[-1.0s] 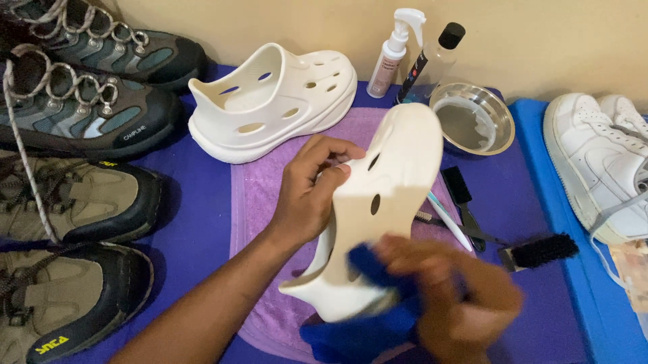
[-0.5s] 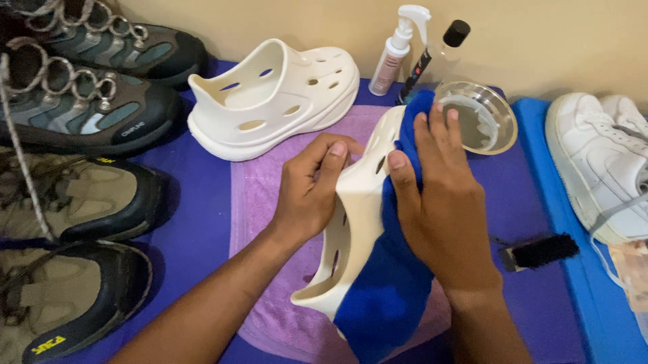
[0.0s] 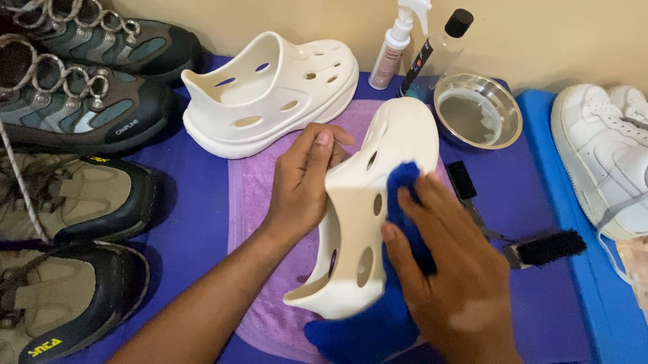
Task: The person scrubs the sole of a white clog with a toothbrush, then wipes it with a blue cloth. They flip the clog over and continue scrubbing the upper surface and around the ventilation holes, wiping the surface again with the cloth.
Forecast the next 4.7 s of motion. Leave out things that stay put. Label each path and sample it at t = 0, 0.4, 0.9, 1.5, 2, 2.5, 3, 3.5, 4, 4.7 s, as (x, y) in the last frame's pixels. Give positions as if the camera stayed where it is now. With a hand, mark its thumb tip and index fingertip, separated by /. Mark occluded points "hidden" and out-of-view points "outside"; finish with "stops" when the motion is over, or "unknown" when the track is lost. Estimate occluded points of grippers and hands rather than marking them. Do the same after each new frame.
white foam clog: (364, 210) (369, 215) (361, 209) (371, 206) (368, 209) (366, 218) (361, 223) (366, 195) (357, 199) (351, 190)
blue cloth: (390, 293) (420, 252) (381, 254) (330, 288) (375, 332) (465, 309) (494, 291) (494, 291) (477, 304) (460, 309)
left hand: (328, 136)/(352, 145) (323, 134)/(355, 158) (310, 132)/(349, 158) (308, 132)/(346, 159) (304, 129)/(347, 159) (295, 125)/(343, 155) (313, 122)/(330, 133) (338, 146)/(370, 149) (314, 125)/(371, 143) (300, 118)/(360, 127)
right hand: (392, 227)/(402, 191) (436, 162)/(448, 129) (335, 309)/(365, 211) (308, 326)/(290, 286) (356, 362)/(344, 326) (457, 281)/(468, 249) (384, 260)/(368, 221) (393, 253)/(395, 217) (507, 299)/(519, 295) (441, 288)/(443, 245)

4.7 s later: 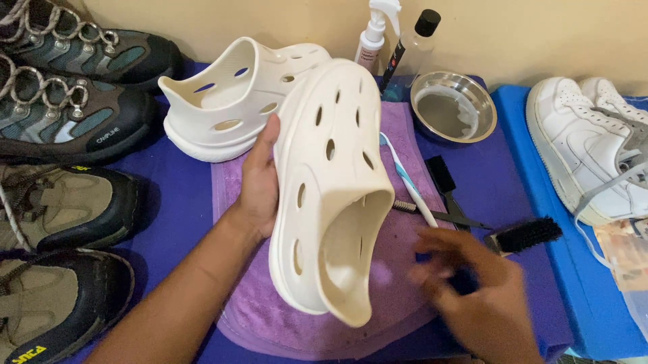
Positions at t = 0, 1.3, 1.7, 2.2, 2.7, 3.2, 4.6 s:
white foam clog: (329, 187) (294, 275) (296, 259) (306, 222) (312, 221) (312, 221) (311, 226)
white and teal toothbrush: (408, 181) (408, 181) (408, 181) (409, 191) (469, 159) (484, 149) (382, 219)
left hand: (275, 119)/(335, 127) (296, 200)/(363, 199) (281, 178)/(307, 184) (299, 167)/(291, 165) (304, 163)/(298, 164) (303, 164)/(297, 165) (318, 176)/(333, 169)
right hand: (419, 278)/(421, 236) (444, 231)/(425, 235) (453, 234)/(434, 213) (419, 218)/(424, 205) (484, 186)/(495, 167) (490, 182)/(503, 159) (419, 206)/(419, 202)

